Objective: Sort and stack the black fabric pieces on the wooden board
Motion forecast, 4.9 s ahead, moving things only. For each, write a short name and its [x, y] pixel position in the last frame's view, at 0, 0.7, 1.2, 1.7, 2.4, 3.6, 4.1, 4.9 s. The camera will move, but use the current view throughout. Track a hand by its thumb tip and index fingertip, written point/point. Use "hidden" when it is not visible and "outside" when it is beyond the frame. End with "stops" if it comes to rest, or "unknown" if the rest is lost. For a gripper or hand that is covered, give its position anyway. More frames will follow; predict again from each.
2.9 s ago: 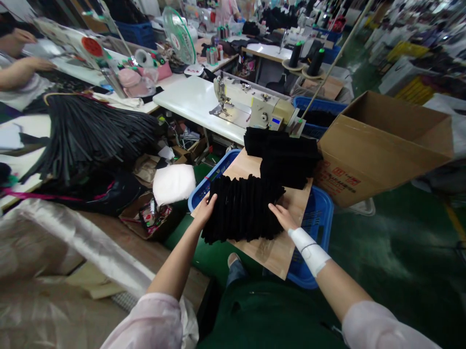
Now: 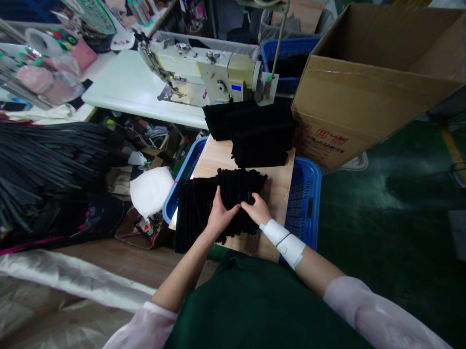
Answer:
right hand: [242, 203]/[246, 197] [248, 200]/[248, 201] [250, 199]/[251, 202] [252, 200]/[253, 198] [254, 199]/[254, 199] [253, 200]/[255, 199] [257, 202]/[260, 196] [247, 201]/[250, 198]

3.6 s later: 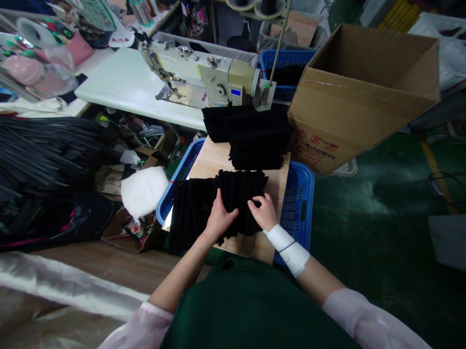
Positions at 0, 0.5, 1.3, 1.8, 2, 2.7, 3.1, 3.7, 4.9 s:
left hand: [237, 209]/[217, 189] [234, 208]/[215, 190] [233, 207]/[219, 190] [232, 208]/[217, 190] [231, 208]/[217, 191] [226, 207]/[216, 191] [224, 205]/[218, 193] [233, 207]/[222, 193] [225, 202]/[222, 194]
right hand: [249, 201]/[251, 201] [252, 204]/[256, 198] [243, 203]/[246, 200] [239, 203]/[246, 200] [247, 205]/[249, 198] [240, 211]/[245, 201] [239, 211]/[245, 200] [233, 204]/[241, 199] [246, 203]/[245, 196]

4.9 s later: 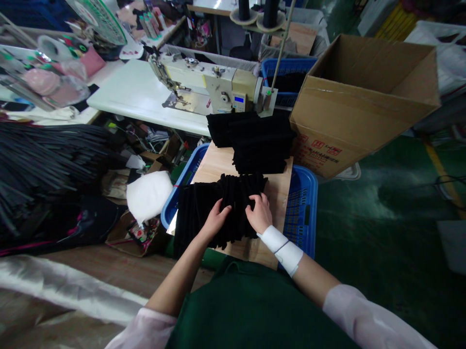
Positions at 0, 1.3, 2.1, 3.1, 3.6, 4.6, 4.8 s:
left hand: [229, 206]/[227, 198] [233, 212]/[225, 198] [239, 213]/[222, 195] [227, 212]/[220, 197] [227, 210]/[221, 201] [234, 212]/[224, 200] [231, 214]/[224, 199]
right hand: [250, 207]/[249, 199] [237, 206]/[245, 203] [244, 208]/[247, 202] [237, 205]/[243, 202] [249, 209]/[247, 202] [240, 209]/[242, 203] [237, 207]/[242, 204]

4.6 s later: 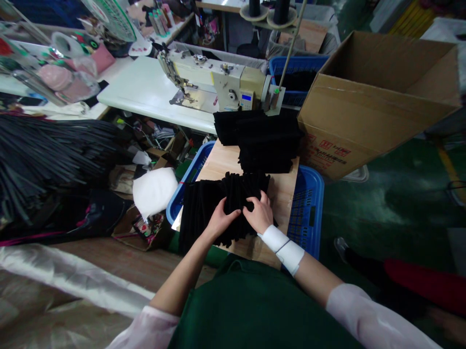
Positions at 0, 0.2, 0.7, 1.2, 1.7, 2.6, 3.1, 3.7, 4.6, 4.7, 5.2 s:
bundle of black fabric pieces: [221, 208] [221, 208] [208, 211] [205, 212] [205, 214] [205, 217] [208, 215] [209, 214] [212, 213] stops
stack of black fabric pieces: hidden hidden [252, 203] [256, 207] [330, 130] [261, 132] [262, 123] stops
left hand: [239, 210]/[228, 197] [236, 212]/[229, 197] [229, 210]/[224, 200] [221, 209]/[220, 200] unknown
right hand: [245, 207]/[247, 202] [242, 205]/[246, 202] [247, 205]/[267, 186] [263, 202]/[270, 195] [320, 146]/[344, 134] [266, 141]/[269, 119] [231, 206]/[234, 200] [238, 204]/[237, 203] [247, 207]/[243, 202] [246, 205]/[241, 206] [240, 203]/[239, 205]

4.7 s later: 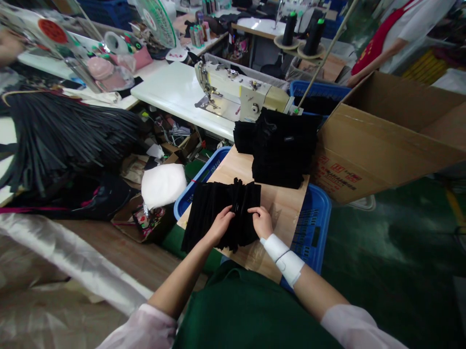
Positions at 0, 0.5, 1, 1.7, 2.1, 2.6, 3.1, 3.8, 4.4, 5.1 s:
left hand: [233, 213]/[237, 207] [239, 213]/[237, 206] [238, 214]/[237, 208] [234, 215]/[236, 207] [238, 214]/[236, 205] [236, 217]/[239, 209] [242, 217]/[239, 218] [232, 214]/[230, 200] [232, 214]/[230, 203] [230, 219]/[234, 209]

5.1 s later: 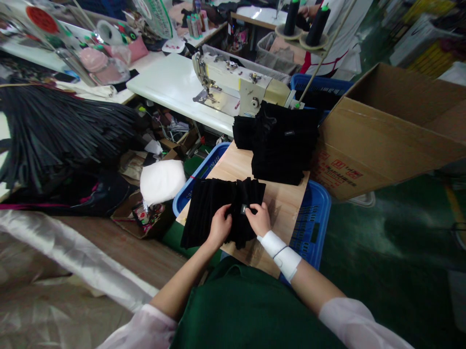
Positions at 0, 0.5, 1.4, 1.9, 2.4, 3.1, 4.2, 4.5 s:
stack of black fabric pieces: hidden [249, 204] [283, 185] stops
left hand: [228, 215]/[232, 205] [241, 222]/[246, 214] [201, 203]/[187, 199] [203, 198]/[206, 206] [228, 216]/[219, 202] [227, 214]/[212, 194] [221, 213]/[209, 197] [219, 212]/[208, 198]
right hand: [247, 209]/[247, 208] [245, 209]/[249, 207] [275, 207]/[273, 200] [221, 218]/[225, 208] [235, 213]/[235, 210] [234, 210]/[236, 211] [234, 212]/[239, 211] [241, 211]/[241, 211]

